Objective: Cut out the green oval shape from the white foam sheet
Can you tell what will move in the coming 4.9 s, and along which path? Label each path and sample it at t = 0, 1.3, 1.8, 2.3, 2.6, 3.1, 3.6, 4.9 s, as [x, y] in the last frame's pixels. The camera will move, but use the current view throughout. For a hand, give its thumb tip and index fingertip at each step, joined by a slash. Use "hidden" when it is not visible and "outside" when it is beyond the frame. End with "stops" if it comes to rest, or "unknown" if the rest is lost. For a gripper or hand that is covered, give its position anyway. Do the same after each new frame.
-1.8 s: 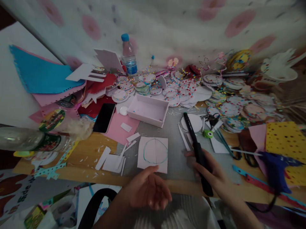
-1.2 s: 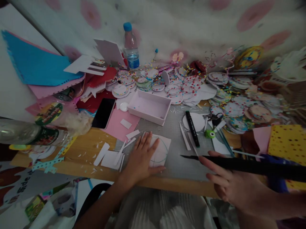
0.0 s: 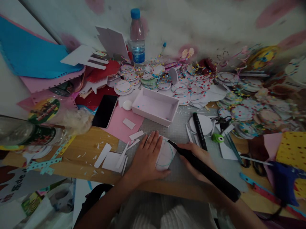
white foam sheet with green oval: [161, 153] [162, 151] [163, 152] [163, 152] [162, 152] [152, 162] [174, 187] [161, 156]
black utility knife: [203, 169] [203, 181] [204, 192] [207, 203] [214, 202] [189, 157] [186, 151] [186, 151]
left hand: [168, 172]/[162, 138] [170, 164]/[161, 136] [170, 164]/[161, 136] [170, 163]/[161, 135] [168, 163]/[161, 136] [154, 178]/[163, 156] [171, 211]/[188, 184] [161, 164]/[156, 150]
right hand: [183, 156]/[178, 148] [183, 163]/[178, 155] [184, 169]/[180, 160] [186, 178]/[182, 168] [192, 177]/[190, 169] [194, 150]/[184, 138] [198, 181]/[203, 201] [178, 179]/[174, 187]

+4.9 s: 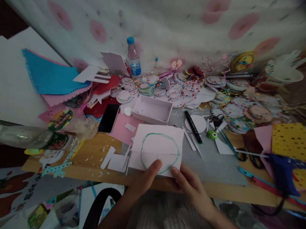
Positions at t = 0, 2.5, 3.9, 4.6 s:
white foam sheet with green oval: [157, 150] [145, 159] [147, 158] [153, 169]
black utility knife: [176, 142] [176, 142] [186, 161] [178, 176]
left hand: [158, 156]/[154, 147] [147, 154]/[142, 157] [143, 155]/[143, 152] [143, 176]/[152, 170]
right hand: [172, 168]/[170, 176] [218, 172]/[218, 173] [179, 164]/[173, 153] [176, 189]/[165, 172]

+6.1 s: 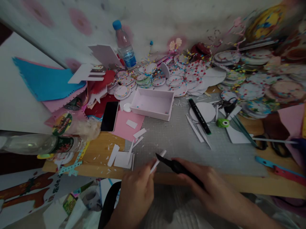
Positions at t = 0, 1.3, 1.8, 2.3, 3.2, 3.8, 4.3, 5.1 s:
white foam sheet with green oval: [156, 165] [160, 164] [166, 175] [165, 168] [165, 158] stops
black utility knife: [183, 170] [192, 170] [197, 171] [197, 160] [201, 176] [190, 171] [188, 167] [189, 166]
left hand: [150, 171]/[157, 162] [144, 150]/[149, 143] [154, 153]/[158, 150] [161, 167]/[159, 152] [156, 163]/[165, 153] [157, 164]/[165, 153] stops
right hand: [182, 176]/[170, 160] [182, 165]/[180, 157] [182, 164]/[180, 159] [184, 153]/[186, 154] [194, 175]/[194, 179] [189, 175]/[185, 168] [189, 173]/[187, 169] [191, 172]/[188, 170]

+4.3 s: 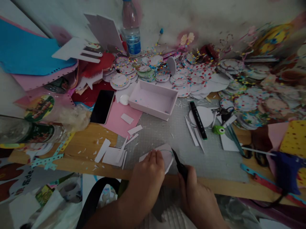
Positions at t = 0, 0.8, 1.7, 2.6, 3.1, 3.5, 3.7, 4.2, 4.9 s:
white foam sheet with green oval: [159, 158] [161, 158] [161, 157] [161, 157] [162, 157] [163, 157] [162, 157] [158, 158] [137, 154]
black utility knife: [183, 170] [183, 170] [187, 169] [183, 166] [175, 159] [173, 157] [171, 157] [167, 157] [207, 152]
left hand: [151, 164]/[159, 152] [153, 166]/[160, 154] [152, 162]/[160, 155] [153, 163]/[160, 154] [151, 163]/[159, 154] [153, 164]/[160, 154] [152, 163]/[160, 154] [146, 167]/[155, 160] [134, 158]/[137, 153]
right hand: [182, 176]/[180, 172] [184, 176]/[181, 172] [185, 174]/[181, 166] [185, 171]/[182, 170] [177, 165]/[175, 164] [180, 167]/[174, 163] [179, 165]/[173, 162] [172, 163]/[171, 165] [200, 151]/[199, 152]

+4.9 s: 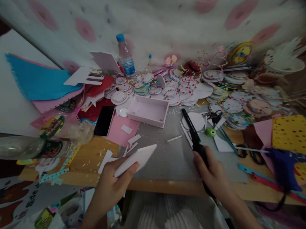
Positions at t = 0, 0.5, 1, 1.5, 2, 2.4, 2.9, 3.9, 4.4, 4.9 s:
white foam sheet with green oval: [136, 160] [157, 166] [157, 165] [161, 169] [158, 172] [159, 169] [163, 173] [158, 170] [159, 167] [167, 151]
black utility knife: [200, 155] [188, 171] [186, 175] [188, 181] [193, 171] [193, 175] [189, 182] [185, 182] [196, 160] [193, 161]
left hand: [133, 163]/[136, 160] [156, 180]/[166, 158] [157, 181]/[154, 143] [161, 191]/[160, 146] [158, 201]/[162, 152] [157, 188]/[157, 145] [158, 199]/[166, 149] [156, 194]/[156, 144] [157, 184]/[155, 143] [150, 150]/[142, 135]
right hand: [194, 153]/[195, 155] [171, 163]/[174, 156] [186, 180]/[177, 169] [186, 190]/[180, 172] [192, 174]/[193, 171] [190, 184]/[188, 178] [185, 191]/[186, 182] [180, 195]/[181, 185] [188, 160]/[187, 162] [178, 154]/[185, 159]

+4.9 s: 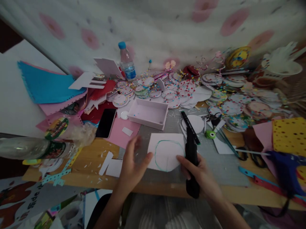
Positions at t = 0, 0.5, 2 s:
white foam sheet with green oval: [166, 153] [166, 158] [153, 151]
black utility knife: [192, 162] [190, 176] [187, 168]
left hand: [150, 152]/[142, 136] [147, 157]/[149, 159] [154, 153]/[155, 155]
right hand: [177, 155]/[185, 161] [178, 167]/[185, 180] [182, 172]/[180, 161]

